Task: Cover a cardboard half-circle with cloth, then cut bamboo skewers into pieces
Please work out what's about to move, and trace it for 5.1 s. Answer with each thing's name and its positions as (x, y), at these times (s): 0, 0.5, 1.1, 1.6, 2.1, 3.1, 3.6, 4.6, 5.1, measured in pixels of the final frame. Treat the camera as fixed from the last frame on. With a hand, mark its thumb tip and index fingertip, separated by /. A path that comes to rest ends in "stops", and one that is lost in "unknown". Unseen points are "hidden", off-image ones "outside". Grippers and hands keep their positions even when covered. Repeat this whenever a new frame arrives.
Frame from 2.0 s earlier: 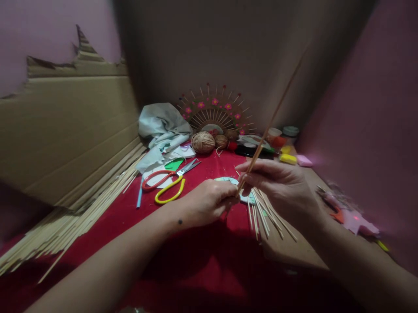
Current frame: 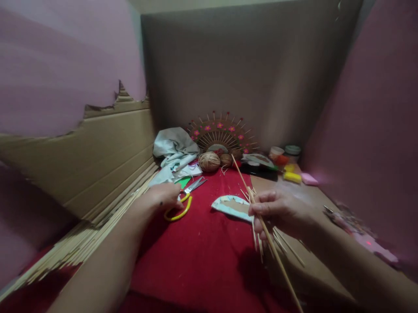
red and yellow handled scissors: (182, 197) (197, 201) (224, 209) (227, 214) (224, 219) (205, 205) (214, 207) (219, 212) (218, 214)
short bamboo skewer piece: (260, 222) (273, 221) (271, 233) (268, 239) (269, 241) hidden hidden hidden hidden
bamboo skewer: (265, 228) (271, 218) (264, 219) (259, 224) (260, 225) (251, 210) (248, 202) (251, 200) (254, 204)
right hand: (251, 208)/(254, 214) (265, 206)/(261, 213) (266, 223)/(261, 232) (267, 235)/(261, 245) (263, 232)/(259, 242) (255, 184)/(257, 189) (240, 201)/(239, 212) (245, 201)/(246, 213) (251, 201)/(250, 211)

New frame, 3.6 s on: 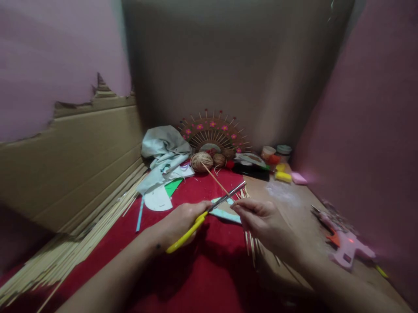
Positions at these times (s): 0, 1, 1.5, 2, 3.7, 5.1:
red and yellow handled scissors: (206, 214) (211, 220) (211, 221) hidden (182, 198) (182, 198)
bamboo skewer: (240, 209) (244, 207) (246, 212) (263, 210) (266, 247) (263, 244)
left hand: (204, 223)/(214, 216) (212, 224)/(226, 210) (205, 229)/(224, 213) unknown
right hand: (232, 207)/(231, 218) (238, 209)/(239, 220) (243, 209)/(243, 220) (249, 193)/(250, 199) (247, 195)/(243, 197) (247, 196)/(243, 197)

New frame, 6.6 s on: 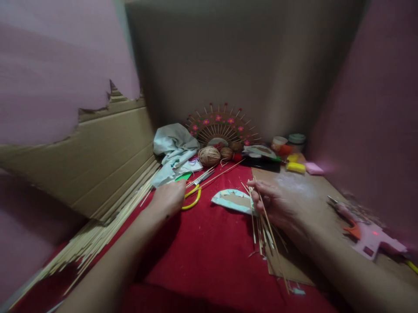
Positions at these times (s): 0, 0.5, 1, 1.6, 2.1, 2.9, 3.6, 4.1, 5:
bamboo skewer: (272, 239) (272, 237) (258, 221) (247, 201) (242, 191) (243, 194) (247, 228) (251, 231) (254, 240)
bamboo skewer: (189, 184) (197, 181) (204, 155) (262, 157) (246, 136) (250, 155) (254, 191) (257, 201) (255, 210)
bamboo skewer: (199, 183) (209, 177) (195, 191) (195, 191) (195, 191) (195, 191) (195, 191) (208, 178) (224, 183)
left hand: (182, 193)/(182, 192) (193, 182)/(191, 182) (180, 175)/(179, 180) (243, 218)/(245, 224) (237, 223)/(240, 229) (230, 230)/(236, 233) (191, 193)/(190, 195) (196, 188)/(194, 192) (181, 196)/(181, 186)
right hand: (254, 183)/(249, 184) (253, 184)/(249, 186) (260, 174)/(255, 174) (254, 172)/(250, 171) (237, 188)/(236, 187) (237, 187)/(236, 188) (250, 181)/(250, 188) (255, 183)/(255, 189) (250, 191)/(250, 195)

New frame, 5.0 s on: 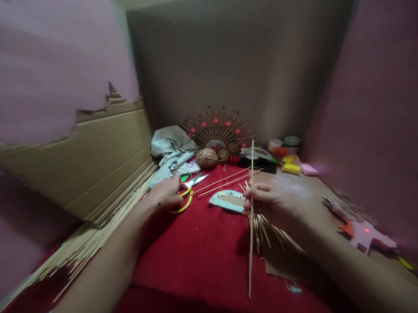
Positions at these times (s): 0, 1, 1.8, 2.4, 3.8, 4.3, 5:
red and yellow handled scissors: (184, 191) (187, 187) (186, 186) (204, 213) (217, 228) (214, 223) (211, 217)
bamboo skewer: (251, 239) (253, 206) (248, 200) (278, 256) (273, 260) (273, 258) (274, 249)
bamboo skewer: (252, 209) (257, 168) (250, 169) (264, 221) (257, 234) (257, 233) (259, 225)
left hand: (179, 197)/(179, 188) (190, 188)/(191, 186) (191, 189)/(192, 189) (201, 215)/(219, 198) (214, 236)/(237, 218) unknown
right hand: (248, 190)/(247, 195) (247, 193)/(248, 204) (242, 175)/(243, 186) (257, 226)/(257, 232) (264, 249)/(257, 257) (263, 245)/(257, 252) (255, 220)/(253, 227)

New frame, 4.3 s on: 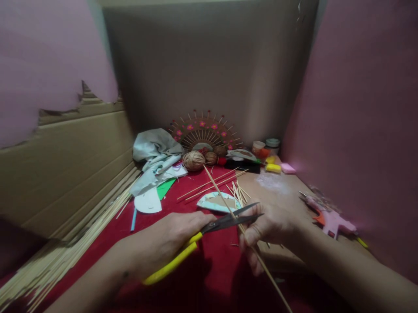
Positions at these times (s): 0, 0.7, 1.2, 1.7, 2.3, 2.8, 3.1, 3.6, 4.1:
red and yellow handled scissors: (200, 225) (197, 220) (197, 184) (194, 195) (200, 201) (205, 203) (202, 207) (206, 204) (202, 207)
bamboo skewer: (257, 254) (258, 245) (256, 208) hidden hidden hidden hidden hidden hidden
bamboo skewer: (243, 231) (245, 224) (249, 191) (233, 191) (231, 185) (234, 184) (231, 190) (236, 186) (233, 190)
right hand: (248, 242)/(243, 250) (240, 219)/(239, 226) (234, 179)/(238, 181) (223, 188)/(224, 190) (227, 188)/(231, 198) (231, 184)/(234, 196) (231, 193)/(229, 203) (227, 186)/(233, 195) (233, 192)/(233, 198)

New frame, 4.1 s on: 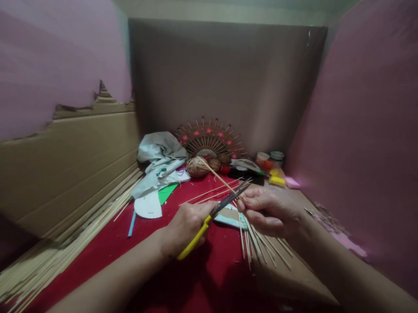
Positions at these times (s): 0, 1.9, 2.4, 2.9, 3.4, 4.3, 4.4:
red and yellow handled scissors: (210, 217) (171, 202) stops
bamboo skewer: (243, 202) (261, 260) (244, 221) (244, 208) (243, 200) (239, 200) (239, 201)
bamboo skewer: (209, 192) (209, 192) (209, 192) (225, 171) (254, 153) (250, 163) (249, 164)
left hand: (206, 224)/(222, 218) (214, 209)/(213, 219) (182, 230)/(186, 233) (204, 195)/(203, 198) (234, 228)/(236, 235) (230, 228)/(231, 238) (229, 230)/(231, 238)
right hand: (244, 204)/(242, 210) (235, 202)/(233, 212) (257, 179)/(256, 181) (245, 190)/(245, 196) (242, 194)/(242, 197) (235, 201)/(233, 201) (236, 199)/(233, 201)

